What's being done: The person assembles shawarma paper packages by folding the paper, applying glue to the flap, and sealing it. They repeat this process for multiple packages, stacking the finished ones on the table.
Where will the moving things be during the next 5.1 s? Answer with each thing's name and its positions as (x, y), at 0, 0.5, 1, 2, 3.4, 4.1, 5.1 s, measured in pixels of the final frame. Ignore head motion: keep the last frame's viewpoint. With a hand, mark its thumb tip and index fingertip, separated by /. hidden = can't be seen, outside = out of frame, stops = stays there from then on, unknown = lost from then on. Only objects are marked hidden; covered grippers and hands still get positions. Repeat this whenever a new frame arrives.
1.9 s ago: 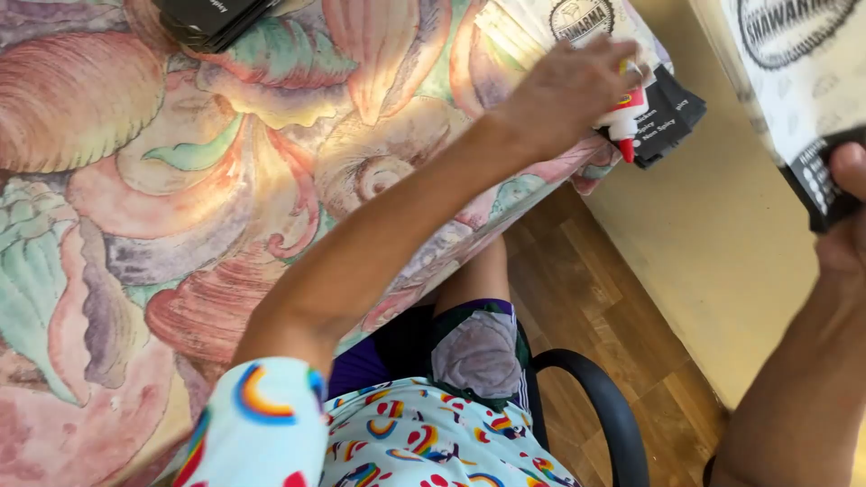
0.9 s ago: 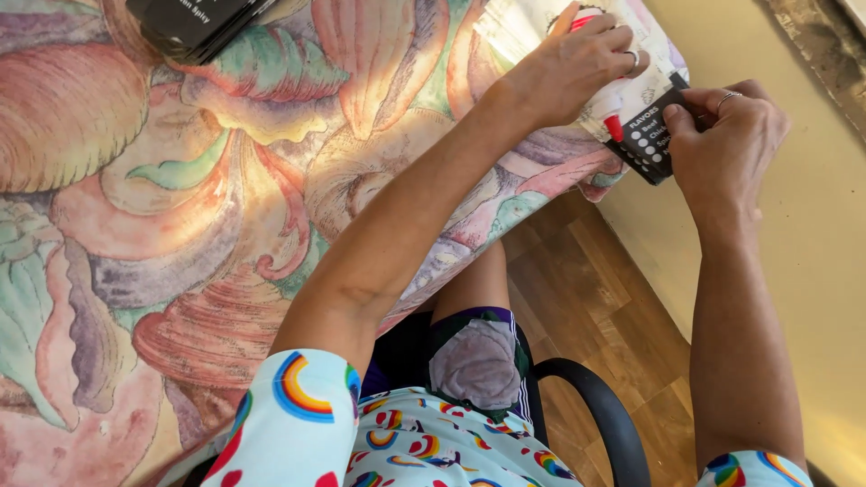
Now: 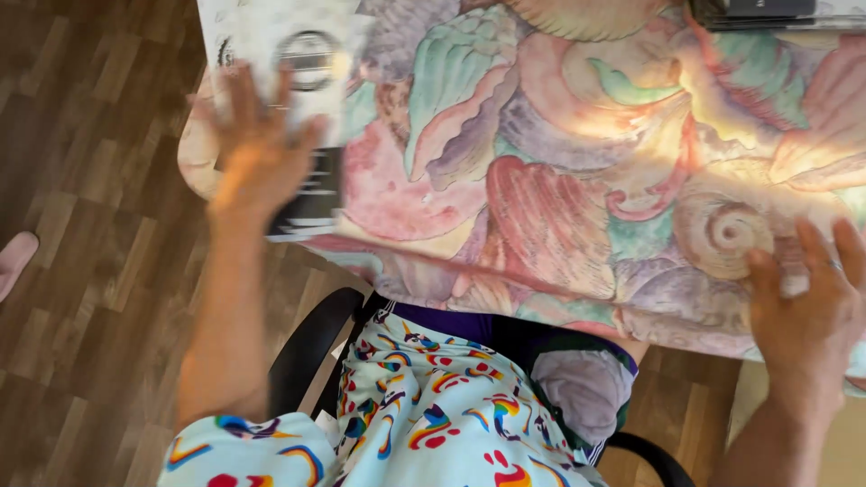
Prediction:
shawarma paper wrapper: (311, 106) (517, 117) (648, 143) (664, 148) (805, 188) (855, 195) (855, 195)
shawarma paper wrapper: hidden (478, 106) (493, 107) (493, 107) (645, 163) stops
left hand: (320, 119)/(288, 66) (473, 151)/(475, 98) (581, 260)/(588, 247) (614, 270)/(605, 271) (624, 268)/(668, 238) (613, 291)/(618, 279) (609, 275)/(635, 264)
right hand: (759, 253)/(806, 222) (517, 222)/(512, 174) (622, 263)/(620, 258) (630, 273)/(635, 280) (782, 282)/(784, 262) (633, 291)/(636, 289) (757, 279)/(777, 268)

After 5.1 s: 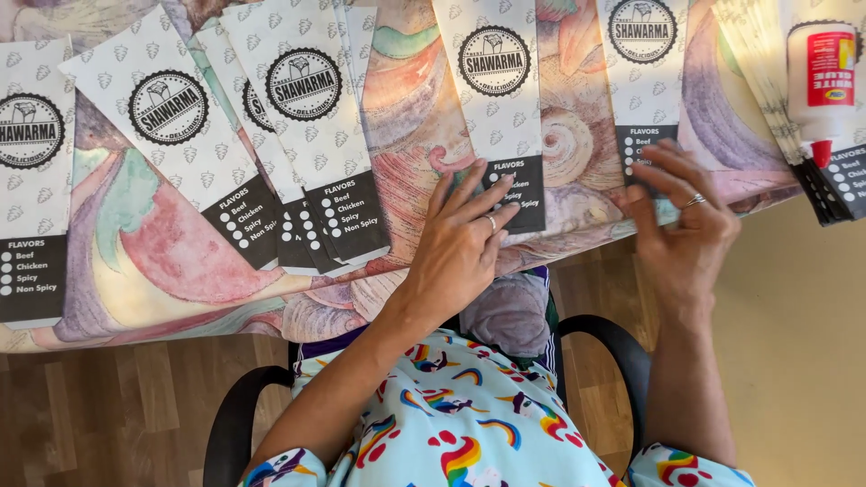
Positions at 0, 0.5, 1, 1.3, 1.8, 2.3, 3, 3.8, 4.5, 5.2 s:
shawarma paper wrapper: (501, 106) (609, 83) (543, 94) stops
shawarma paper wrapper: (318, 124) (318, 124) (318, 124) (317, 128) (452, 111) (458, 112) (460, 112) (548, 92) stops
shawarma paper wrapper: hidden hidden hidden hidden (316, 126) (316, 126) (316, 126) (316, 126) (313, 128) (427, 117)
left hand: (499, 228)/(518, 207) (608, 198)/(620, 168) (615, 211)/(617, 179) (320, 236)/(317, 199) (420, 248)/(437, 231) (477, 250)/(471, 241) (471, 234)/(473, 227) (557, 212)/(576, 182) (308, 239)/(307, 192) (454, 259)/(445, 240)
right hand: (623, 183)/(634, 166) (695, 186)/(685, 164) (696, 181)/(689, 166) (412, 256)/(397, 236) (479, 252)/(476, 216) (490, 242)/(492, 239) (501, 230)/(501, 225) (627, 200)/(627, 187) (367, 269)/(356, 244) (458, 252)/(458, 239)

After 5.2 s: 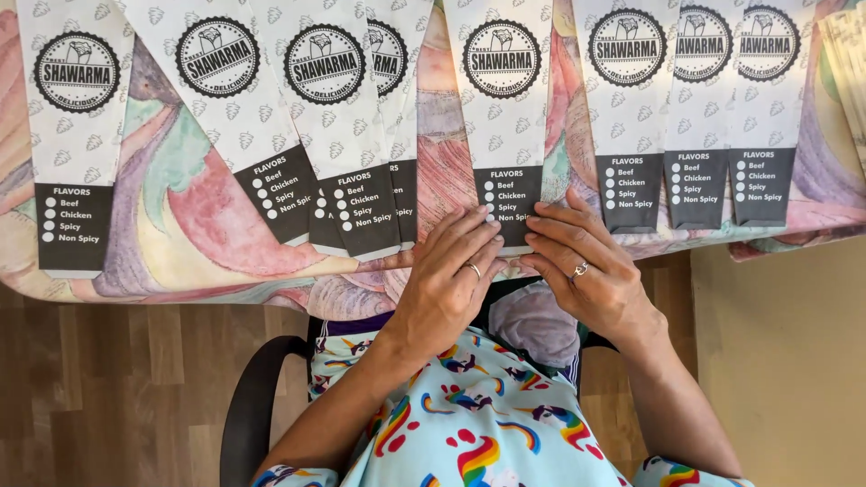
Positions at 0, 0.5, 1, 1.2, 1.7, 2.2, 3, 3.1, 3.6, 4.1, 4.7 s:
shawarma paper wrapper: (505, 106) (504, 108) (509, 109) (542, 100) (515, 100) (527, 107) (566, 102) stops
shawarma paper wrapper: (395, 101) (395, 101) (395, 101) (395, 101) (395, 101) (395, 101) (395, 101) (395, 101) (444, 107) (449, 115) (450, 114)
shawarma paper wrapper: (337, 111) (337, 111) (337, 111) (337, 111) (337, 111) (337, 111) (337, 111) (333, 113) (359, 112) (366, 108) (366, 108)
left hand: (513, 258)/(506, 238) (507, 238)/(504, 233) (502, 242)/(514, 218) (536, 238)/(551, 213) (435, 213)/(424, 179) (491, 225)/(497, 202) (407, 220)/(428, 169) (364, 205)/(368, 159) (355, 227)/(365, 187) (463, 260)/(458, 246) (455, 245)/(450, 247)
right hand: (519, 252)/(522, 239) (524, 238)/(536, 241) (588, 235)/(560, 223) (624, 222)/(626, 201) (504, 227)/(502, 205) (533, 229)/(519, 216) (505, 253)/(495, 225) (417, 272)/(409, 225) (454, 267)/(449, 228) (458, 267)/(467, 254) (463, 249)/(473, 252)

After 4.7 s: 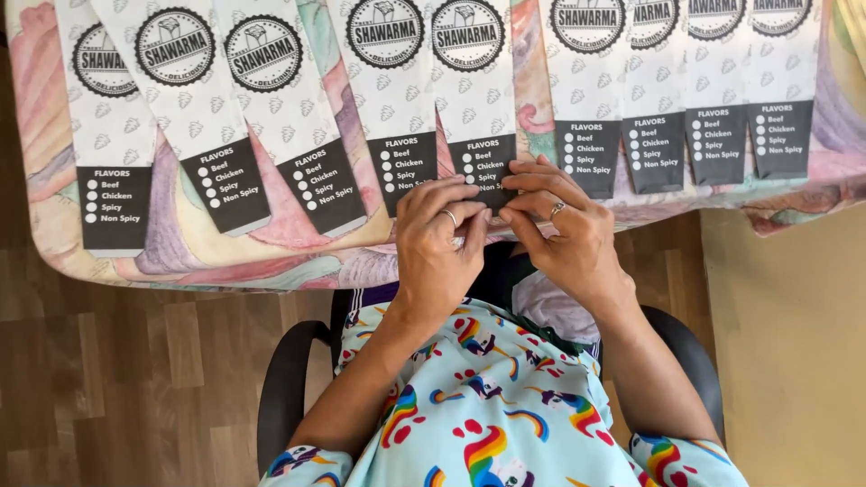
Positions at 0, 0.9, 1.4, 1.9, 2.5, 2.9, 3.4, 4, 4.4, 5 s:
shawarma paper wrapper: (475, 78) (477, 79) (514, 69) stops
shawarma paper wrapper: (392, 76) (392, 76) (392, 76) (391, 79) (397, 85) (410, 83) (412, 83) (395, 95) (455, 82) (380, 90)
shawarma paper wrapper: (284, 99) (284, 99) (284, 99) (284, 99) (284, 99) (284, 99) (284, 99) (284, 99) (370, 95) (385, 93)
left hand: (486, 205)/(482, 208) (477, 210)/(484, 198) (518, 205)/(536, 170) (399, 224)/(418, 187) (429, 227)/(426, 219) (434, 222)/(433, 218) (430, 208)/(428, 210) (357, 222)/(373, 188) (418, 223)/(426, 184) (412, 237)/(408, 223)
right hand: (496, 205)/(507, 209) (516, 204)/(507, 197) (583, 186)/(583, 170) (486, 214)/(482, 200) (437, 228)/(442, 216) (445, 222)/(449, 215) (445, 209)/(458, 212) (445, 214)/(425, 201) (461, 212)/(457, 188) (406, 239)/(416, 220)

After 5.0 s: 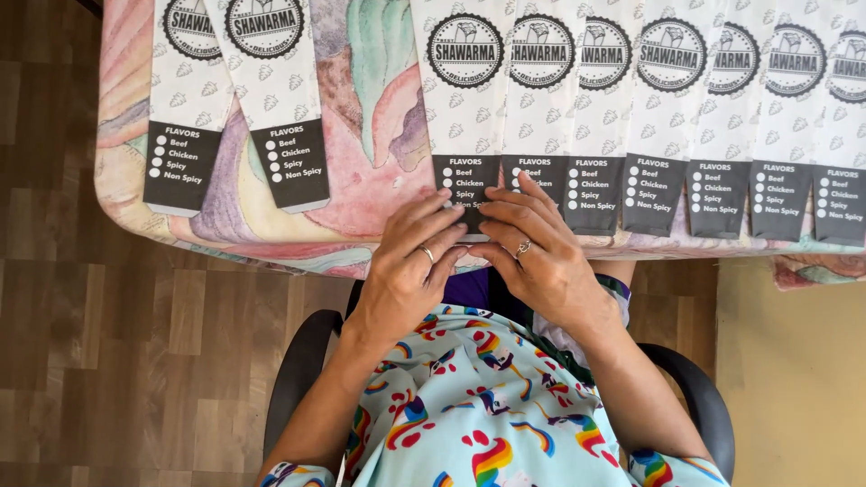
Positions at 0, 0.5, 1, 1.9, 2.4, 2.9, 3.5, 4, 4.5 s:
shawarma paper wrapper: (465, 97) (467, 96) (461, 98) (503, 98) stops
shawarma paper wrapper: (275, 68) (275, 68) (275, 68) (404, 82) (400, 88) (405, 90) (404, 90) (403, 91) (411, 95)
shawarma paper wrapper: (189, 70) (189, 70) (189, 70) (189, 70) (189, 70) (189, 70) (189, 70) (189, 68) (348, 94)
left hand: (470, 242)/(470, 228) (465, 226)/(465, 221) (450, 223)/(463, 220) (458, 238)/(439, 190) (397, 239)/(393, 221) (392, 221)/(392, 216) (397, 217)/(389, 217) (232, 167)/(198, 134) (349, 222)/(362, 158)
right hand: (464, 243)/(479, 226) (477, 224)/(489, 231) (489, 225)/(484, 223) (466, 219)/(459, 201) (405, 237)/(412, 225) (410, 221)/(421, 226) (419, 222)/(418, 224) (423, 225)/(412, 223) (424, 229)/(398, 208)

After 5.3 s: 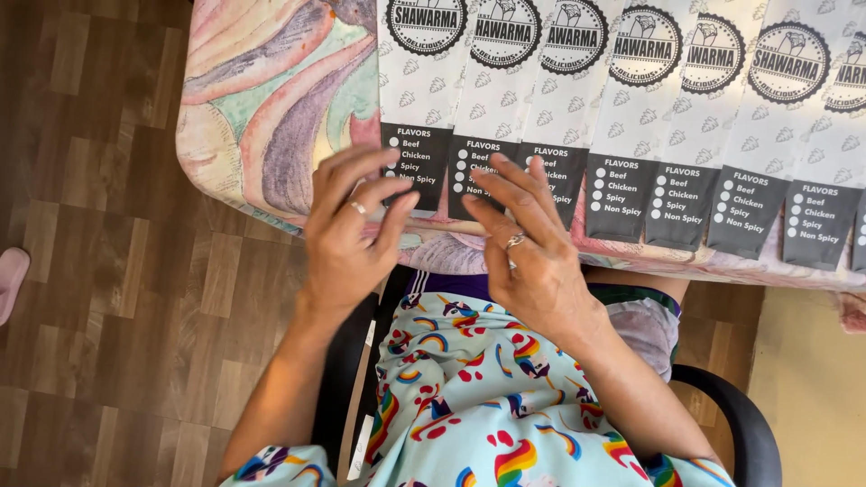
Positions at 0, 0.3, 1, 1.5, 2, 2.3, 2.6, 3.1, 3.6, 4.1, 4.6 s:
shawarma paper wrapper: (421, 65) (421, 66) (427, 68) (459, 95) stops
left hand: (412, 194)/(411, 181) (412, 220)/(407, 204) (391, 204)/(398, 198) (407, 198)/(438, 204) outside outside outside outside outside outside outside
right hand: (500, 222)/(463, 202) (417, 221)/(427, 212) (441, 215)/(423, 208) (755, 216)/(796, 199) outside outside outside outside outside outside outside

